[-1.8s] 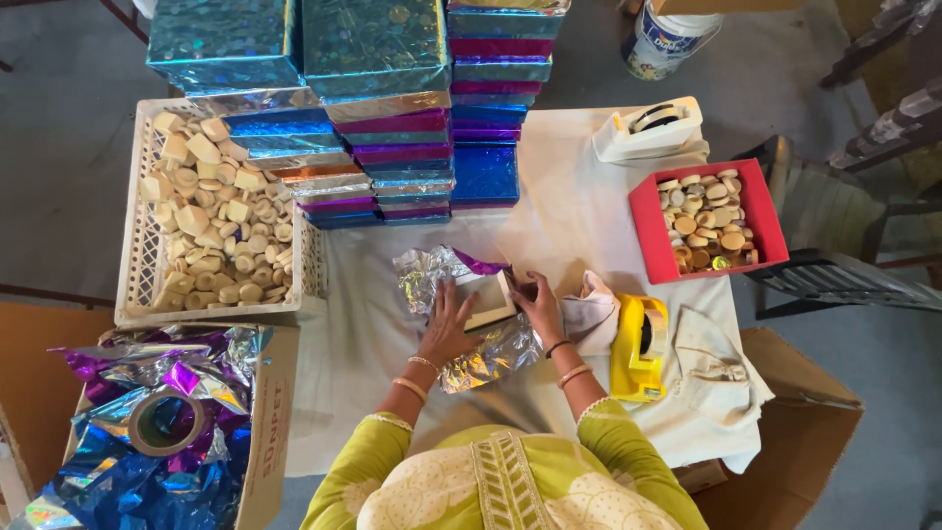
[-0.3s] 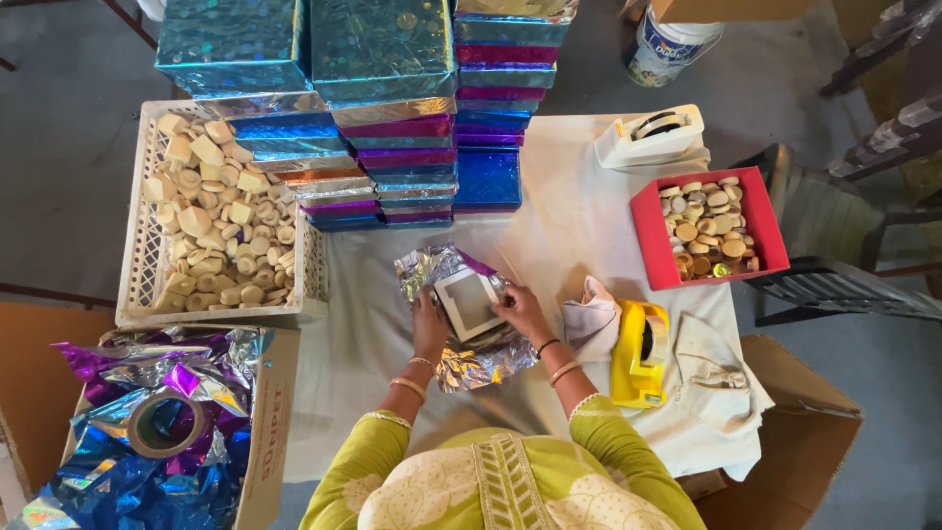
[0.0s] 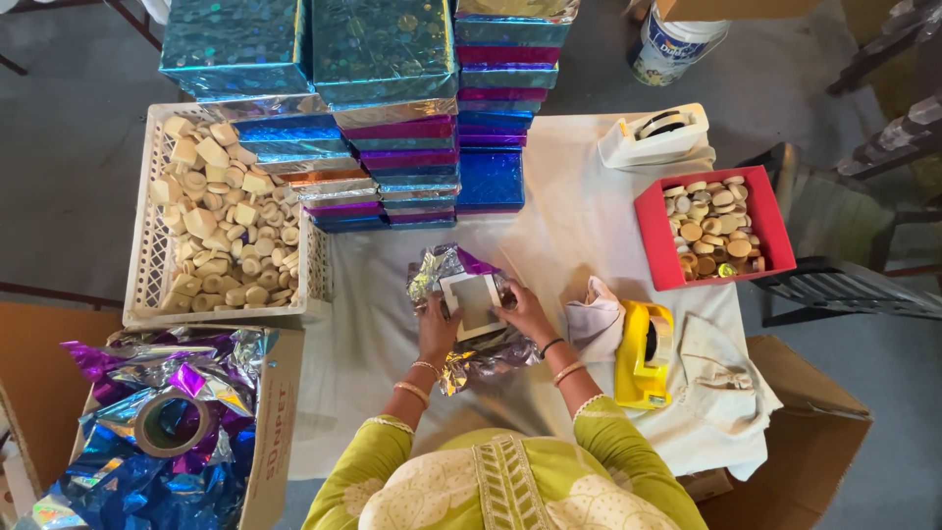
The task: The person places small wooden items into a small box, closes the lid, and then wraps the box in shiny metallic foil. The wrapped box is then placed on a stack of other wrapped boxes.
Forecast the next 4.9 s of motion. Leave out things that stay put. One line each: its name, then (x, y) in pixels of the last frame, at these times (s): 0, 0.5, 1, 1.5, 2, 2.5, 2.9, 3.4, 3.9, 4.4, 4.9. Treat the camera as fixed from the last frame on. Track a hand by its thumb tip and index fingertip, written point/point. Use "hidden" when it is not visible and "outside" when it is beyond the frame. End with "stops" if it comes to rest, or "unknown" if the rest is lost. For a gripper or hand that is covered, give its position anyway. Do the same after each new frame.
small white box with window: (474, 305) (474, 302) (475, 301) (476, 304) (475, 299) (475, 298) (472, 298) (472, 304) (471, 302) (469, 302) (489, 273)
left hand: (460, 308)/(442, 292) (442, 305)/(417, 287) (455, 315)/(444, 287) (454, 321)/(448, 292) (445, 313)/(446, 299) (452, 318)/(459, 310) (451, 313)/(450, 307) (444, 325)/(439, 300) (437, 326)/(436, 295) (449, 326)/(439, 293) (433, 330)/(431, 295)
right hand: (492, 308)/(501, 292) (489, 310)/(480, 285) (482, 316)/(476, 293) (485, 316)/(478, 292) (487, 310)/(475, 293) (466, 322)/(473, 305) (458, 326)/(469, 307) (473, 316)/(490, 280) (473, 311)/(495, 266) (473, 308)/(488, 276) (494, 289)/(516, 248)

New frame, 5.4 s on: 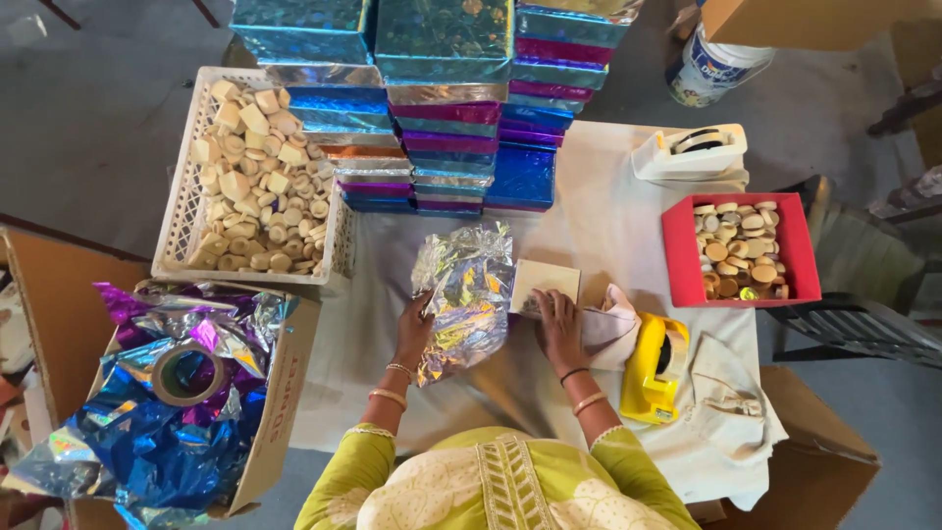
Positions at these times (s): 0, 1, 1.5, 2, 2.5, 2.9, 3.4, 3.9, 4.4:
purple and silver foil sheet: (464, 299) (442, 295) (401, 303) (293, 329) (289, 321) (304, 317) (274, 333) (263, 328) (263, 328)
blue and silver foil sheet: (138, 414) (138, 414) (138, 414) (138, 414) (138, 414) (138, 414) (131, 454) stops
brown tape roll: (187, 372) (187, 372) (187, 372) (187, 372) (187, 372) (187, 372) (187, 372) (218, 381) (239, 378)
left hand: (432, 314)/(431, 289) (423, 335)/(416, 332) (430, 350)/(413, 328) (330, 367)/(322, 356) (340, 338)/(342, 326) (354, 317)/(369, 312) (194, 429)/(130, 441) (175, 431)/(171, 442) (207, 433)/(201, 442)
right hand: (543, 318)/(533, 289) (476, 284)/(479, 260) (441, 326)/(436, 315) (351, 330)/(340, 283) (312, 328)/(318, 323) (316, 332)/(326, 322) (305, 335)/(306, 327) (271, 414)/(241, 394) (274, 419)/(227, 396)

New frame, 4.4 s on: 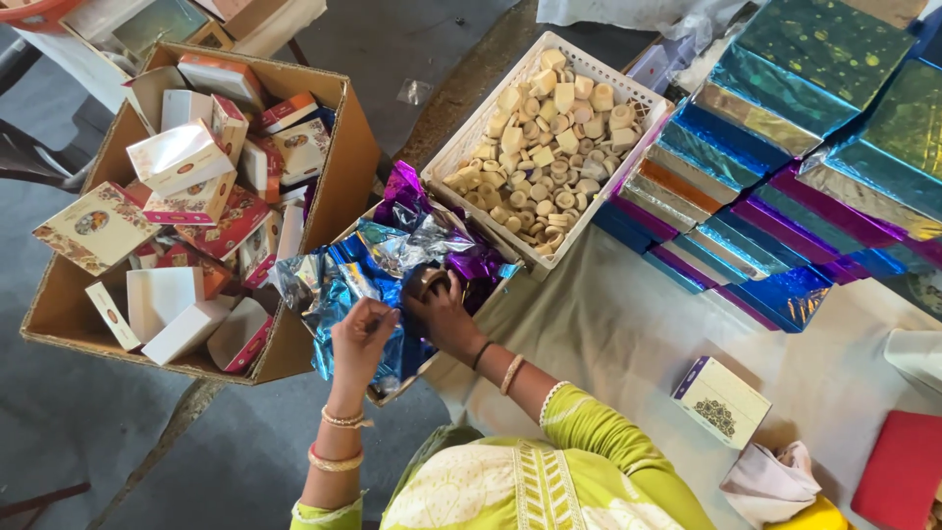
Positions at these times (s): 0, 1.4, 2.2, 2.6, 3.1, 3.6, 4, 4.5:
blue and silver foil sheet: (365, 299) (268, 266) (593, 301) (640, 316) (618, 350) (610, 357) (639, 395) (613, 378)
brown tape roll: (431, 286) (453, 277) stops
left hand: (392, 313)/(384, 316) (170, 296)/(170, 312) (601, 412)/(628, 416) (591, 321)/(583, 297) (570, 303)/(573, 300) (561, 312)/(552, 294) (645, 366)/(654, 330) (623, 360)/(636, 337)
right hand: (419, 332)/(403, 290) (457, 311)/(446, 311) (619, 337)/(618, 326) (661, 347)/(665, 346) (674, 353)/(672, 352) (675, 344)/(669, 347) (652, 340)/(650, 350) (611, 359)/(624, 351)

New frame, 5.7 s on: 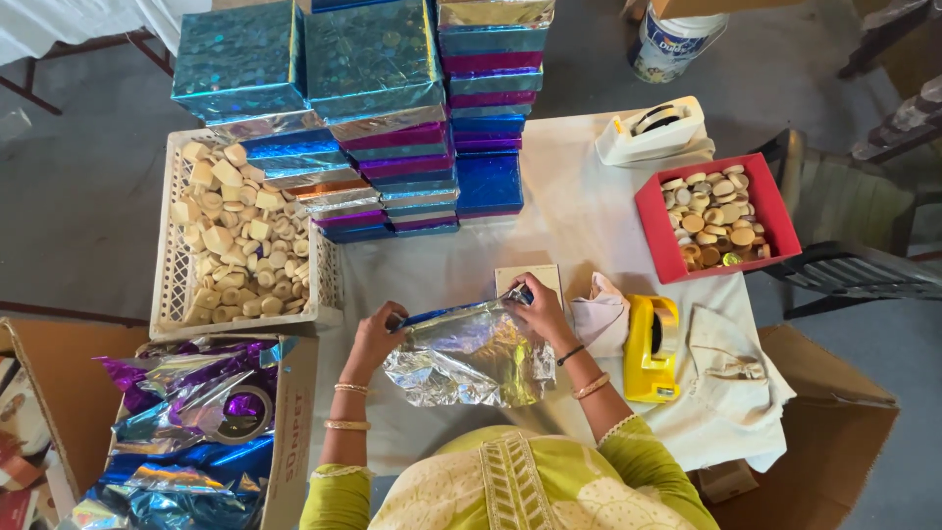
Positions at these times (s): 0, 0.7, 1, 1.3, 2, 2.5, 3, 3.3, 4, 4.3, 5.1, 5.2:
small white box with window: (528, 283) (528, 283) (528, 283) (529, 286) (530, 292) (536, 292) (565, 278) (527, 276) (489, 274) (481, 291) stops
blue and silver foil sheet: (468, 353) (462, 330) (463, 325) (476, 325) (442, 324) (468, 318) (474, 317) (460, 315) (471, 318) (490, 315) stops
left hand: (405, 329)/(404, 312) (385, 323)/(384, 326) (388, 333)/(379, 331) (461, 332)/(460, 307) (470, 322)/(474, 298) (509, 325)/(481, 293) (516, 326)/(489, 287) (517, 324)/(483, 282) (494, 326)/(475, 296) (444, 301)/(448, 293) (468, 314)/(462, 294) (468, 315)/(462, 296)
right hand: (506, 299)/(514, 287) (517, 266)/(522, 270) (517, 268)/(523, 271) (516, 266)/(522, 268) (537, 291)/(562, 267) (537, 297)/(554, 278) (571, 293)/(584, 272) (553, 291)/(569, 266) (505, 290)/(527, 274) (511, 323)/(510, 298) (521, 320)/(524, 287) (518, 323)/(523, 291)

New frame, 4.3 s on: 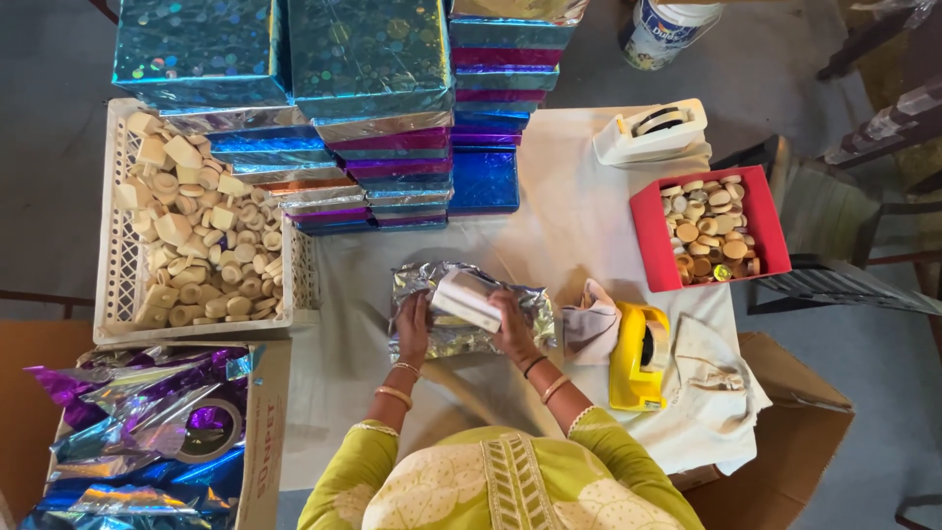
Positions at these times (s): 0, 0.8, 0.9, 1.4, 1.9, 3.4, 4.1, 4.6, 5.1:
blue and silver foil sheet: (471, 318) (472, 316) (472, 316) (473, 313) (470, 310) (454, 306) stops
left hand: (422, 299)/(426, 290) (446, 314)/(440, 292) (446, 314)/(440, 293) (455, 315)/(440, 292) (455, 317)/(432, 274) (458, 317)/(434, 275) (453, 310)/(480, 285) stops
right hand: (491, 326)/(492, 300) (501, 323)/(506, 289) (499, 326)/(506, 293) (508, 312)/(513, 300) (526, 269)/(535, 272) (488, 304)/(493, 302) (487, 347)/(475, 317) (502, 346)/(505, 333) (497, 348)/(502, 347)

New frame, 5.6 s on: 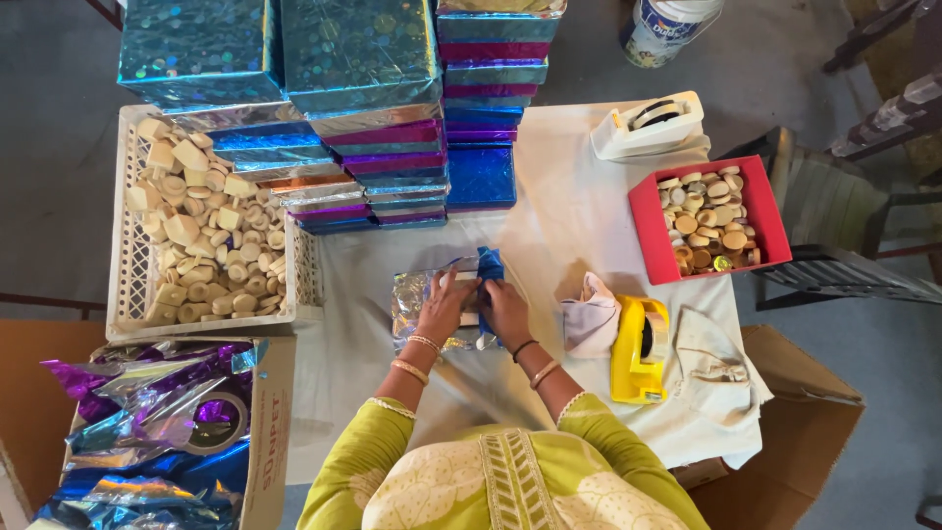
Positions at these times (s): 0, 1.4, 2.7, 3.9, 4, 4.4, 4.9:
small white box with window: (467, 299) (478, 300) (464, 300) (474, 302) (475, 303) (477, 305) (482, 312)
blue and silver foil sheet: (453, 305) (479, 300) (453, 306) (460, 311) stops
left hand: (458, 306)/(481, 278) (471, 283)/(469, 273) (437, 333)/(426, 305) (463, 322)/(437, 280) (462, 322)/(434, 279) (465, 324)/(439, 281) (460, 318)/(438, 306)
right hand: (478, 301)/(485, 293) (477, 303)/(485, 269) (475, 327)/(475, 296) (495, 316)/(507, 290) (491, 312)/(512, 279) (484, 305)/(510, 263) (493, 312)/(513, 287)

